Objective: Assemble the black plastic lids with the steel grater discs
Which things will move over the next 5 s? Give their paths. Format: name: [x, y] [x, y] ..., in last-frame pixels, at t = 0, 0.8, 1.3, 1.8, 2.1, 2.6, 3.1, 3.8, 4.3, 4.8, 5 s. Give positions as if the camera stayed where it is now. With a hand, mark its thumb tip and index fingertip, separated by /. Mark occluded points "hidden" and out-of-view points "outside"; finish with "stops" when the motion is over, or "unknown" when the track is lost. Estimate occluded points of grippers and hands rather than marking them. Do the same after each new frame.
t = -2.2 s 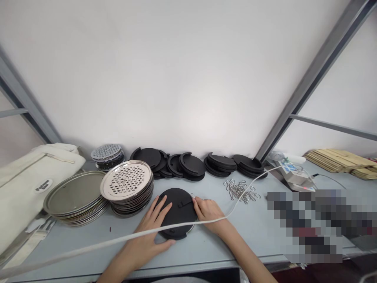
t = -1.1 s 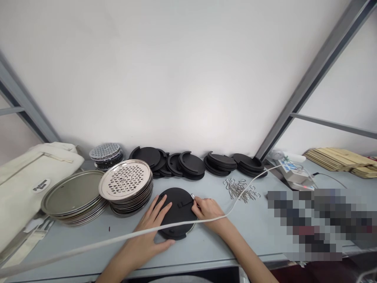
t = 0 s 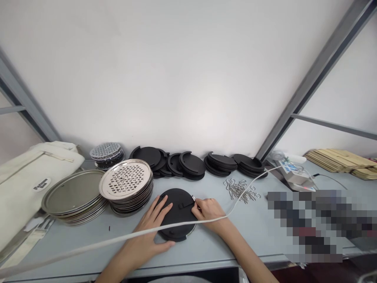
right hand: [196, 204]/[199, 212] [196, 206]/[199, 213] [195, 203]/[198, 212] [196, 204]/[199, 213] [196, 204]/[199, 213] [196, 204]/[198, 212] [198, 195]/[191, 189] [198, 194]/[190, 190] [196, 197]/[187, 194] [196, 199]/[187, 198] [198, 203]/[187, 196]

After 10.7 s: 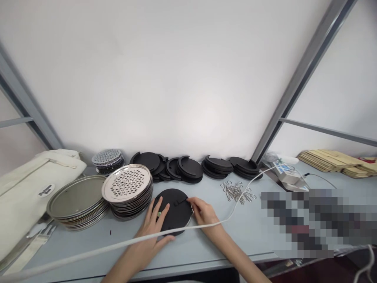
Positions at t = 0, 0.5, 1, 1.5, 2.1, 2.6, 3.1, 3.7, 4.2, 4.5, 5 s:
black plastic lid with steel disc: [173, 212] [173, 212] [173, 211] [173, 211] hidden hidden hidden [178, 217] [181, 223] stops
right hand: [194, 203]/[187, 201] [194, 204]/[188, 201] [193, 206]/[190, 202] [197, 201]/[196, 202] [197, 201]/[194, 200] [196, 201]/[190, 200] [194, 203]/[192, 197] [195, 199]/[194, 201] [195, 200]/[196, 206] [194, 200]/[200, 207] [195, 199]/[197, 204]

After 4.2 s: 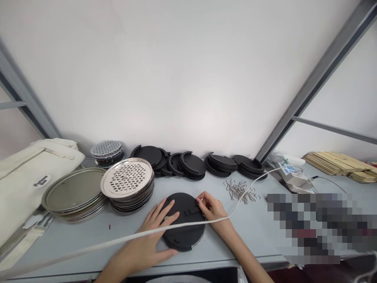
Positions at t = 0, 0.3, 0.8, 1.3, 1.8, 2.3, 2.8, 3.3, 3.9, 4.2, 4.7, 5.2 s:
right hand: [198, 199]/[199, 204] [197, 198]/[202, 206] [198, 198]/[199, 202] [197, 198]/[203, 208] [196, 199]/[203, 209] [197, 199]/[201, 204] [198, 200]/[203, 207] [201, 201]/[197, 199] [201, 202]/[197, 205] [202, 202]/[199, 208] [201, 203]/[200, 210] [202, 203]/[201, 211]

